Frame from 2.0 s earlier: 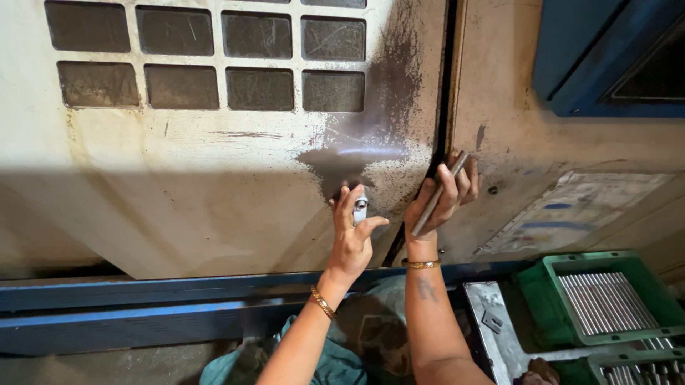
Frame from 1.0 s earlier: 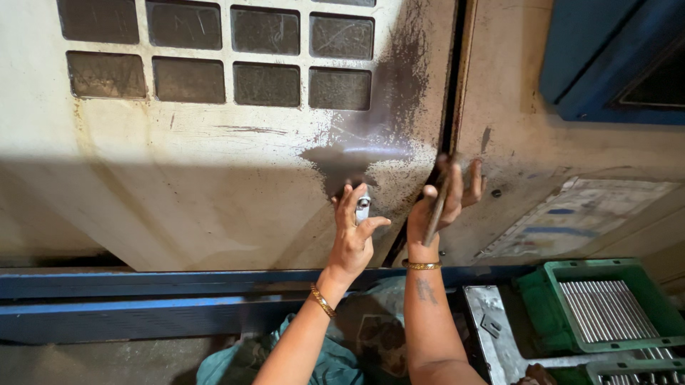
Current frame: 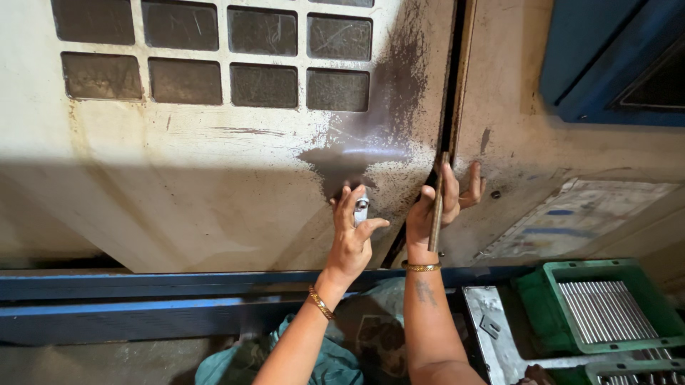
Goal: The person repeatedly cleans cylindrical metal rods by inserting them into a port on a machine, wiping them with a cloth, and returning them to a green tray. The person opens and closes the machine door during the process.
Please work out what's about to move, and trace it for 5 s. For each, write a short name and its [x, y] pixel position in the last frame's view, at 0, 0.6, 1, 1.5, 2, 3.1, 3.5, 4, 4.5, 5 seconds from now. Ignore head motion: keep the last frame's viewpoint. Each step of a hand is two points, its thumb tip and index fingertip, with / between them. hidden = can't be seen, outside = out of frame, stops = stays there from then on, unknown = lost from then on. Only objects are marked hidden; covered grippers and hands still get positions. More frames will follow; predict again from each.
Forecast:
beige sliding machine door with windows and handle: [260, 136] [260, 144] [260, 151] [260, 178] [262, 191] [275, 139] [277, 138] stops
cylindrical metal rod: [439, 202] [440, 208] [440, 217] [454, 247] [467, 263] [451, 205] [453, 203] [457, 205] stops
left hand: [366, 223]/[385, 222] [369, 231]/[386, 228] [371, 240]/[388, 238] [374, 279]/[402, 268] [381, 292]/[409, 284] [375, 222]/[392, 218] [376, 222]/[394, 217] [379, 222]/[397, 217] stops
right hand: [429, 185]/[448, 165] [431, 190]/[449, 169] [425, 201]/[447, 178] [439, 230]/[463, 207] [453, 244]/[476, 223] [440, 198]/[453, 174] [442, 196]/[454, 173] [446, 196]/[459, 173] [447, 190]/[460, 168] [448, 191]/[459, 167]

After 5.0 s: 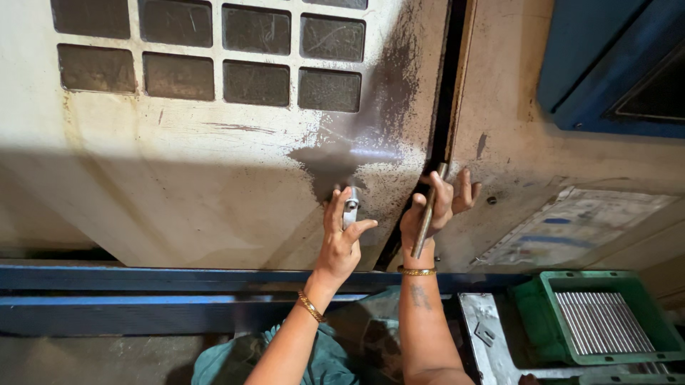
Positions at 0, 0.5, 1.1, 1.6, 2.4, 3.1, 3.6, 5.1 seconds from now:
beige sliding machine door with windows and handle: [250, 133] [248, 134] [249, 133] [250, 132] [250, 131] [249, 132] [191, 131] outside
cylindrical metal rod: [429, 211] [429, 215] [428, 213] [427, 213] [427, 212] [427, 212] [422, 216] [297, 151]
left hand: [355, 227]/[373, 222] [352, 228]/[372, 223] [352, 228]/[372, 223] [353, 229]/[372, 224] [355, 228]/[373, 223] [356, 227]/[370, 220] [305, 226]/[318, 217] [129, 216]/[127, 199]
right hand: [415, 196]/[430, 171] [417, 200]/[429, 174] [421, 187]/[427, 175] [421, 187]/[423, 182] [420, 186]/[423, 180] [419, 187]/[424, 178] [414, 189]/[419, 181] [285, 117]/[274, 119]

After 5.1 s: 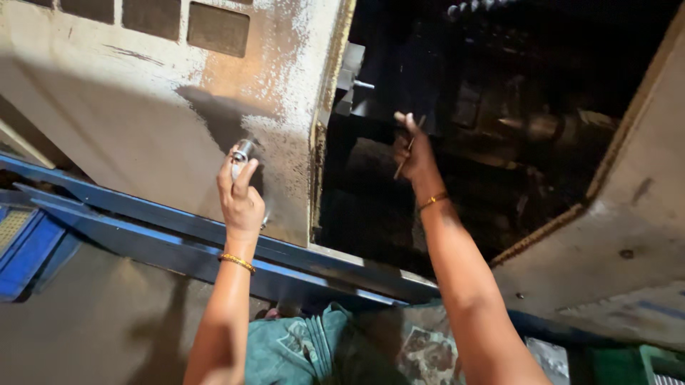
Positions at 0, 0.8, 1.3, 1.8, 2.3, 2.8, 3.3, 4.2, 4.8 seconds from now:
beige sliding machine door with windows and handle: [148, 71] [143, 55] [146, 54] [145, 52] [145, 52] [139, 50] [149, 56] [149, 53] [132, 54]
cylindrical metal rod: [410, 148] [397, 84] [379, 73] [377, 69] [366, 70] [355, 68] [356, 69] [360, 68] [359, 83]
cylindrical metal rod: [363, 84] [381, 95] [364, 86] [360, 81] [344, 98] [340, 92] [355, 79] [359, 79] [370, 128]
left hand: [245, 177]/[253, 162] [239, 158]/[248, 142] [240, 157]/[250, 140] [239, 155]/[248, 138] [240, 155]/[250, 137] [236, 157]/[243, 141] [242, 159]/[250, 143] [244, 160]/[252, 142] [231, 177]/[228, 147]
right hand: [409, 110]/[393, 109] [437, 66]/[409, 65] [413, 48]/[381, 60] [404, 43]/[377, 52] [378, 41]/[354, 63] [343, 46]/[367, 57] [340, 54]/[370, 57] [340, 52]/[373, 54] [361, 125]/[355, 119]

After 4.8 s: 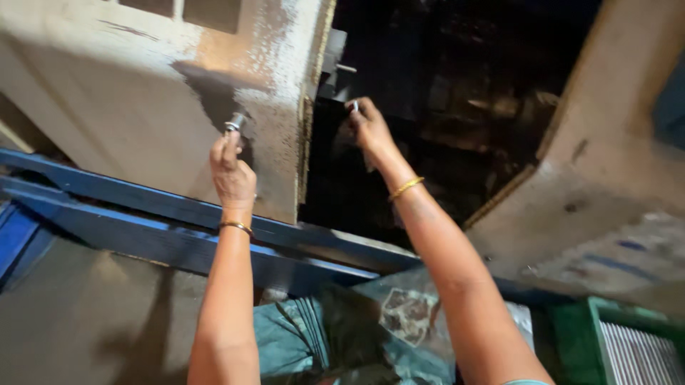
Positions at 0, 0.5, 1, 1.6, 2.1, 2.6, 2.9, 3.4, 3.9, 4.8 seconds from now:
beige sliding machine door with windows and handle: [142, 47] [163, 53] [180, 51] [301, 82] [354, 79] [393, 173] stops
cylindrical metal rod: [355, 108] outside outside [624, 244] [541, 254] [480, 262] [451, 297] [439, 289] [448, 287] [583, 318]
left hand: [236, 153]/[235, 123] [236, 173]/[232, 155] [270, 192]/[269, 175] [380, 226]/[389, 212] [434, 219]/[442, 200] [420, 290]/[423, 266] [463, 311]/[458, 289] [465, 295]/[453, 288] [459, 282]/[453, 279] [562, 343]/[585, 311]
right hand: [348, 106]/[343, 101] outside outside [637, 255]/[622, 240] outside [483, 274]/[483, 255] [442, 298]/[439, 291] [429, 291]/[424, 284] [436, 285]/[432, 274] [581, 330]/[590, 309]

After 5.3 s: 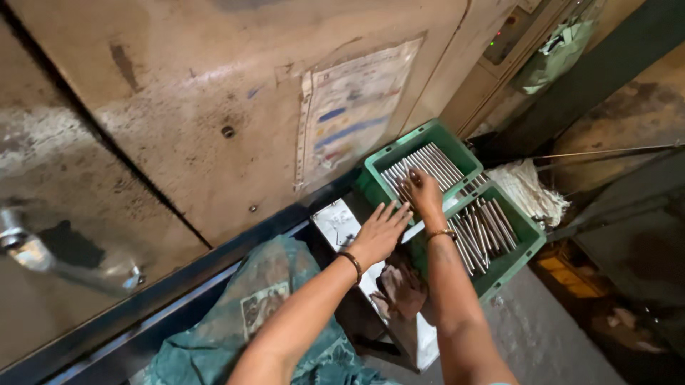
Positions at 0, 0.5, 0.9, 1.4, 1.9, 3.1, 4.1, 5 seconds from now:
cylindrical metal rod: [407, 187] [404, 191] [402, 203] hidden hidden hidden hidden hidden
cylindrical metal rod: hidden hidden hidden hidden hidden [459, 276] [296, 262] outside
pinkish-brown cloth rag: [401, 291] [401, 291] [401, 291] [393, 295] [392, 296] [349, 271] [277, 281] outside
left hand: [390, 233]/[409, 211] [388, 230]/[407, 210] [373, 266]/[388, 247] [332, 284]/[344, 277] [325, 286]/[337, 281] [341, 264]/[347, 243] [201, 305]/[257, 277] outside
right hand: [401, 175]/[408, 162] [399, 180]/[399, 177] [408, 182]/[403, 171] [351, 326]/[364, 288] [368, 289]/[372, 287] [457, 280]/[459, 277] [324, 290]/[319, 287] outside

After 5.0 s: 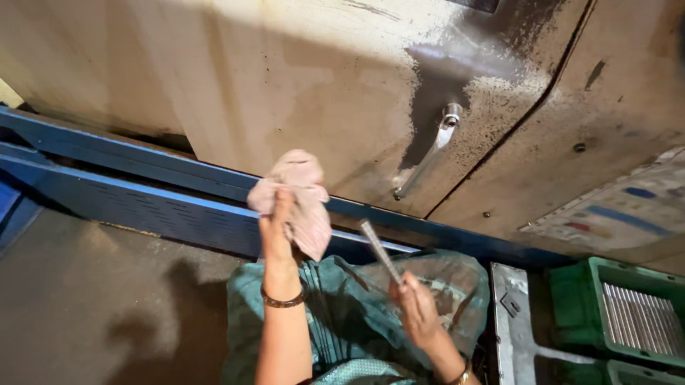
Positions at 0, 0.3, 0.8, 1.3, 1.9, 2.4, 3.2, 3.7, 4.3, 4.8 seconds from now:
cylindrical metal rod: [383, 256] [379, 214] [399, 217] [430, 232] [465, 241] [470, 228] [439, 204] [448, 221] [446, 234] [433, 237]
pinkish-brown cloth rag: [294, 200] [392, 244] [409, 246] [422, 238] [427, 236] [445, 244] [440, 233] [451, 212] [583, 384] outside
left hand: [297, 194]/[298, 184] [397, 229]/[397, 236] [420, 227]/[413, 230] [429, 245]/[415, 233] [419, 242]/[419, 233] [431, 236]/[435, 216] [411, 209]/[414, 219] [435, 222]/[432, 217] [420, 218]/[421, 235] [444, 237]/[430, 240]
right hand: [403, 284]/[397, 294] [389, 250]/[382, 233] [421, 241]/[419, 228] [440, 246]/[454, 221] [514, 244]/[511, 237] [521, 241]/[512, 233] [431, 246]/[467, 206] [441, 245]/[440, 211] [548, 304]/[549, 298] [506, 292]/[515, 275]

